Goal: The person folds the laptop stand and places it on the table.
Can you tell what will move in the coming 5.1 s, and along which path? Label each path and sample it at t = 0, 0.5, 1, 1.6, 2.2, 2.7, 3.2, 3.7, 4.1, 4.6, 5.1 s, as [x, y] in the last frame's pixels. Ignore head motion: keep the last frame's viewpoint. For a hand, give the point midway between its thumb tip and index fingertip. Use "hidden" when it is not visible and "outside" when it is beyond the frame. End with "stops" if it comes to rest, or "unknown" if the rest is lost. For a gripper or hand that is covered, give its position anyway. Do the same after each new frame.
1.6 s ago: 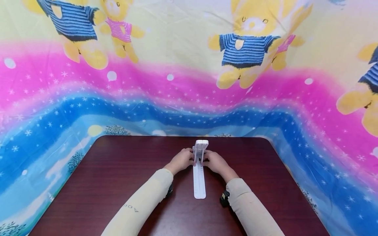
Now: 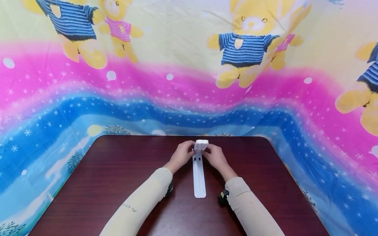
left hand: [198, 149] [198, 149] [199, 150] [198, 154] [198, 159] [199, 163] [199, 165] [198, 167] stops
right hand: [203, 149] [203, 150] [203, 152] [205, 154] [204, 157] [204, 162] [203, 164] [203, 166] [203, 167] unknown

